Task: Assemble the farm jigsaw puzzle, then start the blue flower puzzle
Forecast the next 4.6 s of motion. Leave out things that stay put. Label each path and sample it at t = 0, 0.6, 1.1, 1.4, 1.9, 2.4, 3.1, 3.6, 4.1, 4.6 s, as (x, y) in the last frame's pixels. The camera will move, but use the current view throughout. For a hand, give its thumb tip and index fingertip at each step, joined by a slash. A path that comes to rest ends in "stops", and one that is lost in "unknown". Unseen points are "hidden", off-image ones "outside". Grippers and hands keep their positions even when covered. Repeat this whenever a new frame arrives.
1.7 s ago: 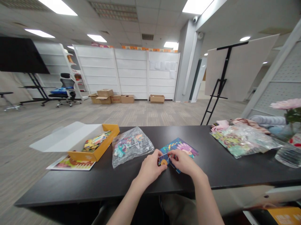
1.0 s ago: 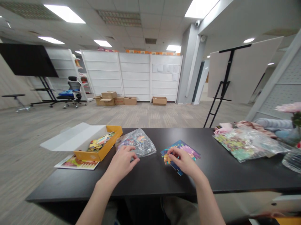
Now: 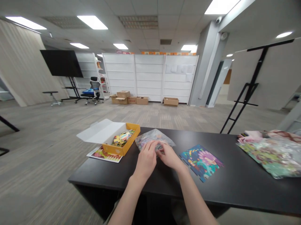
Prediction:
blue flower jigsaw puzzle: (201, 161) (201, 161) (201, 161) (197, 164) (194, 165) (194, 163) (192, 163) (191, 164) (192, 165) (192, 163)
stack of purple and blue puzzle pieces: hidden hidden hidden hidden (212, 162) (207, 165) (206, 164) (204, 165) (207, 164) (207, 161)
left hand: (153, 150)/(159, 142) (167, 154)/(170, 152) (193, 173)/(191, 163) (186, 170)/(182, 165) (183, 172)/(179, 166) (184, 171)/(179, 165) stops
right hand: (156, 151)/(154, 142) (202, 160)/(201, 155) (211, 160)/(213, 160) (206, 161)/(208, 160) (212, 157)/(211, 156) (205, 160)/(204, 159) (201, 169)/(201, 161) (200, 168)/(197, 161) (200, 167)/(199, 160) (199, 163)/(199, 163)

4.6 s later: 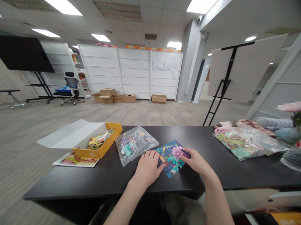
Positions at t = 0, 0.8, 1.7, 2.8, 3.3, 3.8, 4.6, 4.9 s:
blue flower jigsaw puzzle: (171, 157) (169, 151) (168, 151) (169, 151) (166, 148) stops
stack of purple and blue puzzle pieces: (186, 154) (177, 157) (181, 152) (156, 156) (155, 154) (153, 154) (148, 153) (149, 153)
left hand: (165, 164)/(160, 159) (172, 171)/(169, 166) (172, 169)/(169, 166) (160, 154)/(161, 155) (159, 151)/(157, 153) (159, 152)/(155, 150) (155, 151)/(150, 144) (155, 151)/(150, 145)
right hand: (179, 156)/(180, 156) (174, 160)/(174, 154) (177, 151)/(179, 149) (171, 170)/(175, 163) (171, 157)/(173, 156) (164, 150)/(163, 150) (164, 160)/(166, 155) (165, 157)/(166, 156)

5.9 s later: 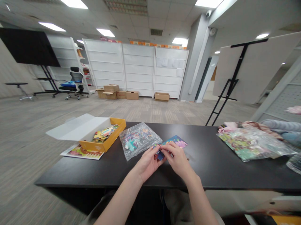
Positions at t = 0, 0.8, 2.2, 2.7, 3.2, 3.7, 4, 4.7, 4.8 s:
blue flower jigsaw puzzle: (175, 142) (175, 142) (175, 142) (175, 142) (175, 142) (171, 147) (170, 148) (171, 154) (171, 155)
stack of purple and blue puzzle pieces: (159, 154) (150, 147) (155, 149) (154, 148) (157, 150) stops
left hand: (159, 145)/(161, 145) (153, 144)/(149, 137) (157, 147)/(153, 141) (158, 146)/(153, 140) (160, 149)/(158, 144) stops
right hand: (163, 150)/(158, 150) (162, 150)/(165, 148) (168, 151)/(168, 151) (171, 147)/(169, 146) (175, 149)/(168, 141) (175, 150)/(173, 151) (173, 149)/(174, 143) (176, 156)/(180, 154) (177, 155)/(181, 154)

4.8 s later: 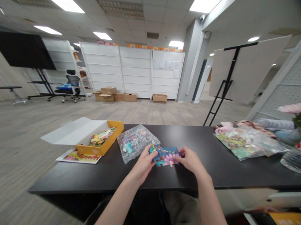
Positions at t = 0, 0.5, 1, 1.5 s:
right hand: (176, 156)/(179, 155) (178, 146)/(177, 147) (176, 148)/(177, 146) (175, 151)/(175, 144)

